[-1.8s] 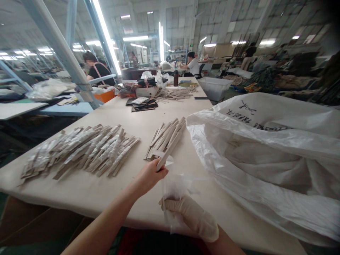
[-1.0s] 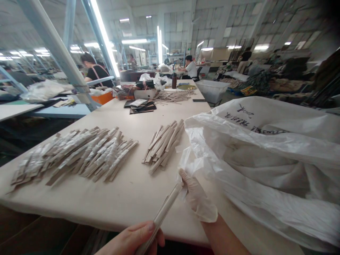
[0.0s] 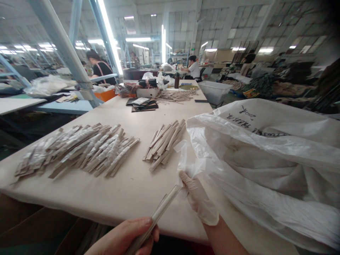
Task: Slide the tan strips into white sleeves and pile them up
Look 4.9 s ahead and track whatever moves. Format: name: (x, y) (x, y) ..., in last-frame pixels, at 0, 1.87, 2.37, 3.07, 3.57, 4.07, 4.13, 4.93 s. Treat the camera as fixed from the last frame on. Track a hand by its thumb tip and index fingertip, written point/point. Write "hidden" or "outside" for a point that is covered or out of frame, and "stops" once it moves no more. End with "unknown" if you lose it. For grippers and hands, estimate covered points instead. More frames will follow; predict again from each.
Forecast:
bunch of white sleeves: (186, 161) (177, 183) (180, 186) (190, 182) (183, 183) (186, 177) (185, 177) (182, 168)
tan strip: hidden hidden (153, 185) (138, 173) (163, 175) (163, 199) (163, 199) (157, 194)
right hand: (180, 171)/(180, 170) (175, 176)/(169, 175) (181, 176)/(174, 177) (183, 173)/(183, 177) (171, 187)/(169, 194) (179, 167)/(177, 174) (178, 169)/(177, 176) (173, 176)/(170, 182)

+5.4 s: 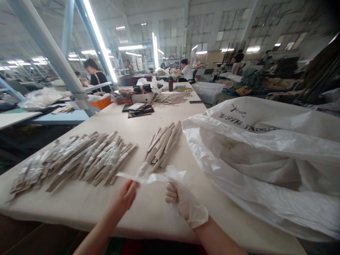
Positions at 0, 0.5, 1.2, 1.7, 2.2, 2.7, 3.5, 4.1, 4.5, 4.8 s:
bunch of white sleeves: (172, 176) (179, 179) (190, 183) (192, 180) (185, 178) (184, 175) (176, 173) (171, 183) (166, 193) (164, 198)
tan strip: (141, 171) (121, 162) stops
bunch of tan strips: hidden hidden hidden (168, 138) (144, 147) (151, 198) (146, 208) (146, 201) (138, 203) (141, 198)
tan strip: hidden hidden hidden hidden hidden hidden (158, 202) (156, 193) (151, 193) (154, 185)
left hand: (138, 182)/(136, 192) (163, 193)/(161, 198) (180, 151)/(178, 153) (171, 140)/(169, 139) (148, 149)/(145, 149) (156, 201)/(154, 207) (152, 212)/(151, 211) (152, 221)/(150, 208) (147, 224)/(146, 211) (145, 213)/(145, 207)

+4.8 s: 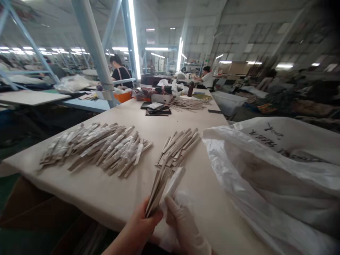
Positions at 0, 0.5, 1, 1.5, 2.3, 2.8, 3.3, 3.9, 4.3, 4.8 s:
bunch of white sleeves: (181, 204) (180, 193) (190, 200) (187, 199) (190, 201) (184, 207) (198, 184) (202, 183) (201, 179) (195, 189)
bunch of tan strips: (155, 197) (135, 157) (173, 188) (167, 173) (161, 147) (176, 148) (168, 188) (164, 211) (160, 206) (162, 193)
tan strip: (171, 188) (146, 162) stops
tan strip: hidden hidden hidden hidden hidden hidden hidden (176, 210) (174, 205) (176, 191)
left hand: (158, 214)/(158, 208) (139, 166)/(136, 168) (174, 203)/(172, 200) (175, 186)/(170, 184) (175, 158)/(167, 156) (186, 158)/(181, 155) (177, 187)/(173, 191) (173, 220)/(165, 225) (173, 214)/(165, 221) (171, 206)/(165, 209)
right hand: (173, 188)/(173, 199) (180, 183)/(173, 183) (182, 190)/(177, 190) (176, 201)/(174, 206) (179, 207)/(175, 206) (173, 211)/(168, 218) (197, 179)/(192, 186) (200, 175)/(199, 186) (197, 180)/(199, 190) (179, 192)/(176, 198)

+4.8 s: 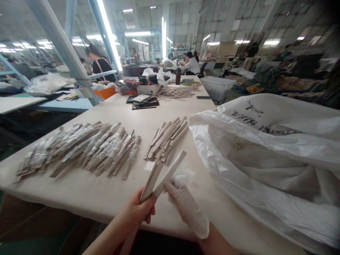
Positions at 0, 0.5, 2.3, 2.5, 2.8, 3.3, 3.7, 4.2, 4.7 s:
bunch of white sleeves: (182, 178) (175, 188) hidden (167, 179) (169, 190) (173, 199) (195, 213) (209, 215) (193, 199)
bunch of tan strips: (149, 187) (146, 191) (111, 145) (120, 146) (155, 171) (156, 170) (157, 172) (162, 164) (178, 173)
left hand: (158, 198)/(153, 201) (156, 198)/(151, 204) (114, 148)/(113, 145) (123, 153)/(122, 152) (160, 174)/(156, 177) (166, 177)/(164, 175) (166, 175)/(159, 179) (173, 171)/(167, 170) (183, 182)/(181, 181)

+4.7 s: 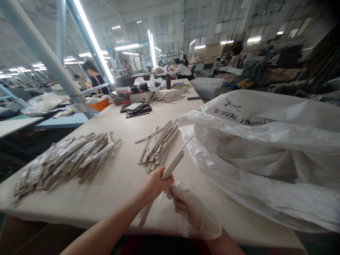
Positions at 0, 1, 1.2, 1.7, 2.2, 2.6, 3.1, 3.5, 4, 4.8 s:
bunch of white sleeves: (181, 195) (180, 181) (181, 178) (180, 179) (173, 191) (173, 181) (170, 188) (170, 190) (170, 192) (171, 187)
bunch of tan strips: (167, 173) (149, 190) (147, 188) (144, 191) (145, 193) (122, 188) (157, 185) (153, 187) (152, 179) (157, 184)
tan strip: hidden (161, 191) (159, 188) (158, 186) (162, 182) (138, 176) (110, 164) stops
left hand: (172, 181)/(170, 180) (159, 192)/(156, 195) (154, 191)/(152, 195) (151, 192)/(152, 191) (151, 195)/(148, 201) (129, 184)/(128, 191) (160, 190)/(157, 194) (161, 189)/(159, 190) (156, 183)/(156, 181) (159, 191)/(162, 185)
right hand: (172, 185)/(169, 193) (177, 167)/(177, 175) (175, 168)/(178, 178) (163, 180)/(166, 190) (162, 180)/(166, 192) (162, 178)/(158, 179) (166, 180)/(160, 179) (167, 182)/(167, 192) (160, 193)/(159, 190) (162, 184)/(164, 196)

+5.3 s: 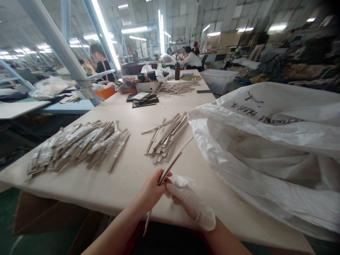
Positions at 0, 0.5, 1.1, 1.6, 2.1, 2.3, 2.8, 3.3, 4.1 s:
bunch of white sleeves: (181, 183) (190, 175) (187, 164) (178, 176) (185, 175) (173, 178) (174, 180) (193, 166) (173, 185)
bunch of tan strips: (164, 176) (158, 174) (150, 181) (149, 172) (148, 180) (146, 178) (147, 164) (157, 176) (161, 183)
tan strip: hidden hidden (160, 181) (167, 170) (160, 181) (157, 178) (125, 151) stops
left hand: (169, 184)/(170, 178) (161, 175)/(162, 175) (155, 187)/(153, 187) (151, 183)/(152, 184) (155, 190)/(151, 198) (149, 183)/(145, 190) (150, 171)/(150, 171) (158, 185)/(159, 191) (156, 188)/(158, 186)
right hand: (169, 183)/(166, 186) (177, 172)/(178, 181) (177, 165)/(177, 174) (164, 177)/(167, 185) (172, 169)/(170, 180) (166, 170)/(162, 175) (176, 167)/(169, 166) (182, 166)/(183, 175) (166, 182)/(166, 191)

